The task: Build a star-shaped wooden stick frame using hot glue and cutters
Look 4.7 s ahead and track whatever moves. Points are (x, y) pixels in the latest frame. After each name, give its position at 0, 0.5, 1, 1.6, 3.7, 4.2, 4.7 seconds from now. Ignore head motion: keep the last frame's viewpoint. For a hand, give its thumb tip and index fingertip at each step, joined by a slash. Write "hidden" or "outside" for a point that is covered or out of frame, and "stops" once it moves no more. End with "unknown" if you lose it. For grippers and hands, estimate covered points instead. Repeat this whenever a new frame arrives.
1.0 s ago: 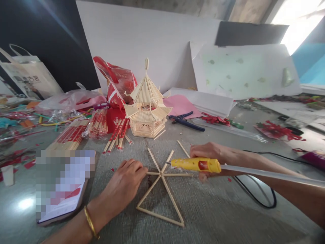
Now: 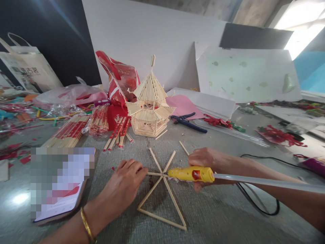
yellow hot glue gun: (194, 175) (192, 176) (195, 177) (196, 178) hidden (215, 138) (215, 138)

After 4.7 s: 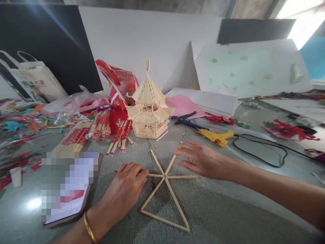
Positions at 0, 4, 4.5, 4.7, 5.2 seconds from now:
wooden stick pagoda model: (149, 110) hidden (155, 102) (150, 107) (149, 114)
left hand: (144, 178)/(149, 177) (134, 170)/(139, 170) (137, 174)/(142, 172) (138, 175)/(142, 172) (140, 176)/(145, 175)

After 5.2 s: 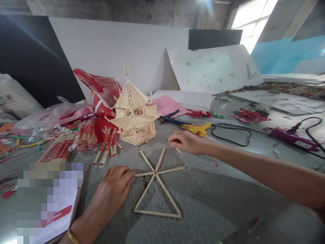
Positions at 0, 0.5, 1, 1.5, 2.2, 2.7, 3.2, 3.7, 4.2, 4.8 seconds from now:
star-shaped stick frame: (155, 173) (156, 173) (155, 173) (155, 173) (155, 173) (158, 179) (159, 180) (159, 180) (158, 176) (157, 176)
left hand: (132, 177)/(137, 175) (134, 176)/(137, 176) (133, 176)/(136, 176) (133, 175)/(134, 177) (133, 178)/(133, 180) (133, 182)/(135, 186) (138, 185)/(137, 189) (139, 185)/(137, 190) (139, 182)/(137, 184) (142, 164)/(146, 163)
right hand: (172, 144)/(171, 147) (173, 169)/(175, 172) (177, 204)/(180, 204) (182, 189)/(178, 185) (182, 190)/(177, 187) (177, 173)/(180, 178) (177, 171)/(178, 175) (179, 171)/(179, 176) (177, 169)/(177, 173) (167, 158)/(161, 157)

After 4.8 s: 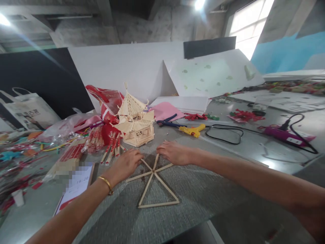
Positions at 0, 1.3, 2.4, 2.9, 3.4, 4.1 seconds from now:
left hand: (140, 161)/(144, 161) (134, 172)/(133, 177) (129, 173)/(130, 172) (133, 188)/(136, 188) (137, 198)/(141, 200) (134, 186)/(137, 182)
right hand: (162, 156)/(158, 156) (167, 162)/(169, 165) (174, 144)/(173, 146) (168, 156)/(168, 158) (166, 198)/(168, 195) (170, 188)/(171, 186)

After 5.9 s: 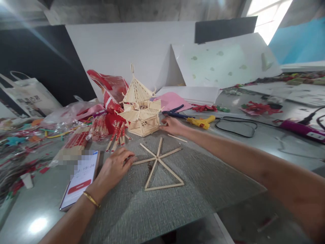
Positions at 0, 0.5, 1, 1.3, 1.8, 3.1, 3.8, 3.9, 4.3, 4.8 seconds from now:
short wooden stick: (178, 138) (178, 138) (178, 138) (178, 138) (178, 138) (175, 138) (169, 165) (168, 170) (162, 194) (158, 191)
left hand: (135, 158)/(135, 158) (133, 158)/(134, 158) (134, 158)/(134, 159) (134, 159)/(135, 160) (133, 158)/(134, 159) (132, 157)/(132, 156) (137, 160)/(138, 160) (137, 161)/(138, 161) (141, 166)/(143, 166) (146, 175)/(148, 175)
right hand: (160, 129)/(162, 127) (153, 120)/(157, 121) (151, 117)/(157, 117) (151, 117)/(156, 117) (153, 123)/(156, 121) (184, 139)/(184, 142) (168, 187)/(172, 186) (168, 188)/(172, 187) (172, 177)/(174, 183) (177, 202)/(176, 199)

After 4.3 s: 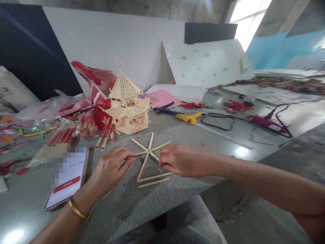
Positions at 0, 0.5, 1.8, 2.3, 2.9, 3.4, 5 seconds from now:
short wooden stick: (154, 182) (150, 181) (163, 126) (166, 125) stops
pair of disposable chopsticks: hidden hidden hidden hidden (100, 136) (166, 131) (150, 138)
left hand: (134, 158)/(135, 158) (138, 165)/(140, 165) unknown
right hand: (163, 166)/(165, 171) (168, 188)/(166, 186) (168, 125)/(169, 126) (169, 124)/(169, 127) (170, 122)/(170, 125) (171, 105)/(168, 118) (167, 111)/(166, 118)

